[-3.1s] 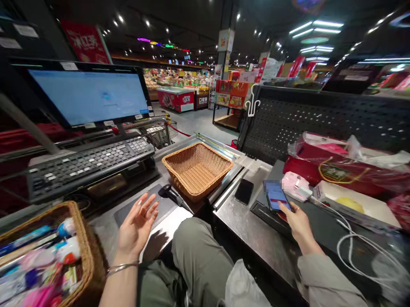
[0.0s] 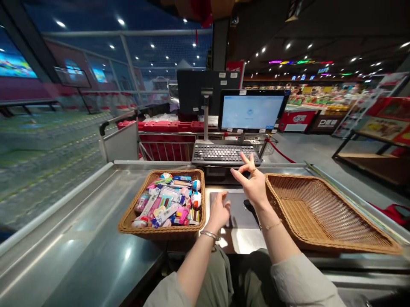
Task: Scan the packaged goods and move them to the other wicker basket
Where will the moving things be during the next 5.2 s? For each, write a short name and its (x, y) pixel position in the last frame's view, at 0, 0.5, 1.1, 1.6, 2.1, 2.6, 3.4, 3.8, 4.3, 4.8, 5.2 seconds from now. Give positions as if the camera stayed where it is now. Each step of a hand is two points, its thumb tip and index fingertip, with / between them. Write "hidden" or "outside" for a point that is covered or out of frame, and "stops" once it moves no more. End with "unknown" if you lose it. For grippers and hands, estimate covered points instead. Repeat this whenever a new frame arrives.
black handheld barcode scanner: (249, 205) (249, 205) (249, 205) (249, 205) (249, 205) hidden hidden (241, 177) (229, 165) (230, 169) (231, 173)
orange, white and blue candy egg: (196, 200) (196, 200) (196, 200) (196, 200) (196, 200) (196, 200) (196, 200) (197, 195) (195, 188) (197, 181) (199, 176)
left hand: (228, 203)/(228, 193) (179, 186)/(179, 176) (193, 204)/(184, 180) (195, 199)/(187, 184) (201, 202)/(192, 188) (201, 206)/(192, 195) (200, 204)/(192, 194) (198, 203)/(193, 192) (192, 196)/(196, 182) (201, 184)/(198, 176) (201, 182)/(198, 171)
right hand: (234, 171)/(239, 177) (210, 190)/(210, 186) (193, 210)/(196, 189) (196, 200)/(202, 183) (248, 201)/(254, 197) unknown

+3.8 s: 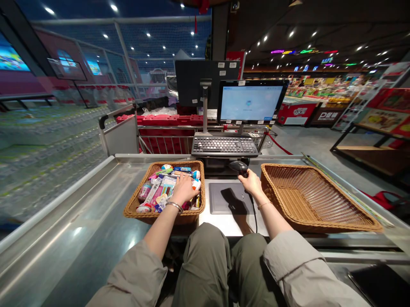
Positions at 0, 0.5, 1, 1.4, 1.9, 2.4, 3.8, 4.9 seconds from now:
black handheld barcode scanner: (239, 168) (227, 155) (228, 159) (229, 162) (230, 163) (230, 165) (229, 174) (228, 178)
orange, white and blue candy egg: (196, 184) (194, 177) (196, 170) (198, 166) (199, 166) (201, 166) (211, 168) (216, 170)
left hand: (198, 191)/(193, 181) (192, 185)/(195, 172) (200, 173)/(197, 166) (200, 171)/(197, 161) (197, 172)/(199, 161) (203, 171)/(202, 161) (207, 173)/(212, 155) (212, 175)/(219, 155)
right hand: (239, 175)/(242, 173) (228, 165)/(229, 160) unknown

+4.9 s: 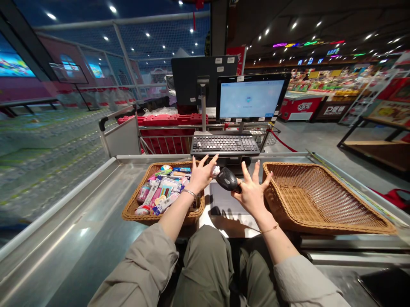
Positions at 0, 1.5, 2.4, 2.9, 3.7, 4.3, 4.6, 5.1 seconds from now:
black handheld barcode scanner: (227, 179) (225, 182) (225, 182) (225, 182) (228, 181) (239, 178) (253, 178) (274, 174)
orange, white and blue candy egg: (215, 171) (216, 171) (215, 170) (215, 169) (216, 167) (222, 167) (229, 166) (248, 164)
left hand: (212, 175)/(218, 155) (210, 172)/(220, 155) (209, 171)/(219, 154) (211, 171)/(219, 157) (213, 170)/(220, 155) (219, 170)/(226, 154) (226, 170)/(233, 152) (247, 168)/(253, 147)
right hand: (235, 188)/(233, 181) (235, 190)/(234, 185) (235, 190)/(233, 185) (234, 190)/(233, 186) (237, 190)/(234, 184) (247, 188)/(246, 183) (261, 189)/(260, 184) (280, 188)/(280, 183)

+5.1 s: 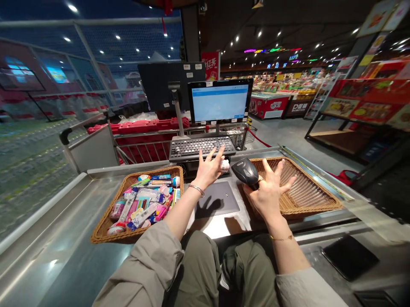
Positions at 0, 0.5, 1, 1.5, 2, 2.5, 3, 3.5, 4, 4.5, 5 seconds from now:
black handheld barcode scanner: (245, 172) (275, 171) (287, 171) (274, 169) (241, 167) (216, 173) (198, 180) stops
orange, white and blue candy egg: (225, 165) (243, 166) (262, 173) (275, 187) (291, 204) stops
small round pink-and-white candy pack: (165, 193) (165, 193) (165, 193) (165, 193) (165, 193) hidden hidden hidden (164, 190) (166, 182) (172, 173)
left hand: (222, 169)/(225, 149) (242, 169)/(245, 146) (264, 173)/(265, 148) (246, 169)/(245, 145) (212, 169)/(208, 146) (182, 178)/(177, 156) (166, 190)/(164, 171) (166, 189)/(164, 186) (165, 184)/(163, 191) (164, 175)/(163, 181) (169, 167)/(169, 171)
right hand: (251, 184)/(251, 180) (275, 184)/(278, 182) (284, 180)/(287, 182) (274, 179)/(275, 179) (245, 180)/(246, 176) (220, 183)/(221, 179) (205, 188)/(204, 184) stops

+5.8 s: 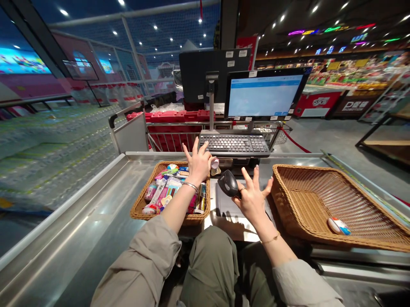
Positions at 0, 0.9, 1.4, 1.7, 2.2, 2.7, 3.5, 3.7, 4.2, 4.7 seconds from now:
black handheld barcode scanner: (229, 183) (228, 184) (228, 184) (228, 184) (228, 184) (232, 183) (269, 184) (280, 186) (316, 192) (340, 197)
small round pink-and-white candy pack: (215, 164) (216, 162) (217, 162) (217, 162) (219, 162) (220, 162) (248, 162) (259, 163) (292, 170) (313, 219)
right hand: (237, 193)/(235, 185) (237, 193)/(235, 186) (238, 193)/(235, 187) (238, 193)/(235, 186) (237, 192)/(235, 186) (242, 193)/(239, 185) (279, 199)/(275, 190) (291, 203)/(287, 196) (317, 205)/(318, 203) (333, 208)/(337, 208)

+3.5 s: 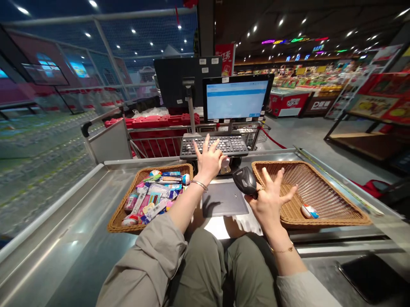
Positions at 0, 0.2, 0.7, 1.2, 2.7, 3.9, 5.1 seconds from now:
black handheld barcode scanner: (245, 181) (255, 182) (284, 184) (302, 186) (221, 175) (212, 175) (214, 180)
small round pink-and-white candy pack: (225, 162) (235, 162) (264, 166) (284, 208) hidden hidden hidden
orange, white and blue candy egg: (186, 179) (186, 179) (186, 179) (186, 179) (186, 179) (177, 170) (192, 168)
left hand: (225, 156)/(223, 158) (237, 157)/(233, 160) (268, 159)/(262, 162) (283, 158)/(281, 150) (189, 182)/(186, 170) (179, 174)/(177, 166) (189, 174)/(193, 162)
right hand: (254, 194)/(251, 186) (265, 197)/(261, 190) (285, 195)/(287, 193) (298, 196)/(301, 196) (226, 185)/(227, 183) (216, 185)/(216, 182) (223, 189)/(220, 181)

